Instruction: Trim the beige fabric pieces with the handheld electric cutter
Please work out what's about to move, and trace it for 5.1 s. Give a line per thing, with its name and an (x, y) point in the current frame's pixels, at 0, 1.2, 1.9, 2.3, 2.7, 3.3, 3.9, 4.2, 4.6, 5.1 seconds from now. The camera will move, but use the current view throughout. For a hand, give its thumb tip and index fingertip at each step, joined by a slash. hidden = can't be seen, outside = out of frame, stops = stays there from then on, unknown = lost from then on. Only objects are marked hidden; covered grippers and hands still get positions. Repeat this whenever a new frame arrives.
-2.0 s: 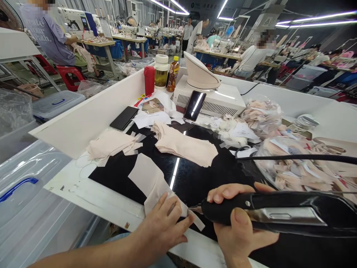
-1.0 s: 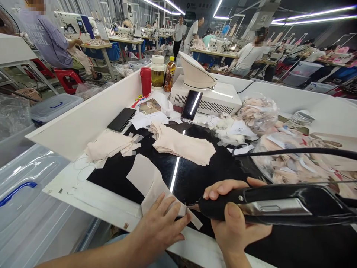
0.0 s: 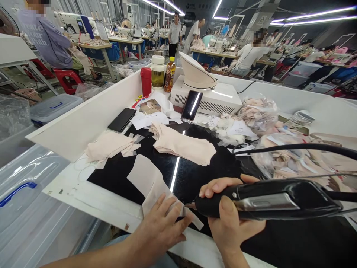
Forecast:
black handheld electric cutter: (267, 200) (272, 214) (273, 217) (265, 204) (253, 198) (242, 188) (239, 187) (245, 191) (256, 198) (272, 207)
beige fabric piece: (155, 189) (154, 189) (154, 189) (154, 189) (154, 189) (154, 188) (154, 188) (156, 184) (158, 177) (158, 184)
left hand: (184, 235)/(191, 214) (175, 218)/(177, 204) (179, 229)/(180, 209) (180, 227)/(180, 209) (178, 228)/(180, 209) (181, 227)/(179, 209) (181, 221)/(181, 209) unknown
right hand: (217, 191)/(242, 177) (216, 204)/(242, 186) (214, 207)/(240, 189) (214, 198)/(238, 180) (209, 190)/(231, 176) (201, 185)/(224, 170) (205, 179)/(220, 170) unknown

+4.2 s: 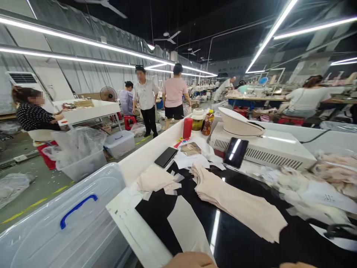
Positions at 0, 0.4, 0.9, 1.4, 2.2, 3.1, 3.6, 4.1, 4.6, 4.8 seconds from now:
beige fabric piece: (195, 242) (198, 233) (199, 244) (199, 243) (199, 242) (199, 239) (199, 242) (200, 256) (201, 258) (203, 261)

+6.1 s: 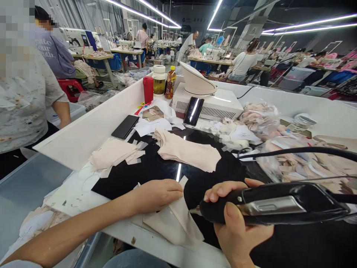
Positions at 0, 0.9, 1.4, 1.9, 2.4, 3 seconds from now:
black handheld electric cutter: (272, 204) (274, 209) (272, 209) (266, 196) (258, 186) (249, 174)
left hand: (176, 197)/(183, 199) (177, 221)/(184, 209) (177, 226)/(186, 212) stops
right hand: (223, 196)/(246, 182) (224, 199)/(247, 184) (226, 199)/(248, 182) (218, 185)/(240, 174) (216, 177)/(238, 167) (213, 167)/(236, 159)

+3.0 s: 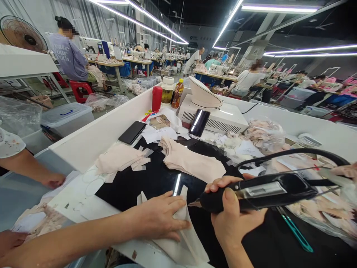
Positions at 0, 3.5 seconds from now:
black handheld electric cutter: (259, 193) (278, 185)
beige fabric piece: (178, 232) (160, 203)
left hand: (182, 242)/(190, 226) (160, 178)/(163, 189)
right hand: (223, 182)/(246, 176) (168, 206)/(167, 191)

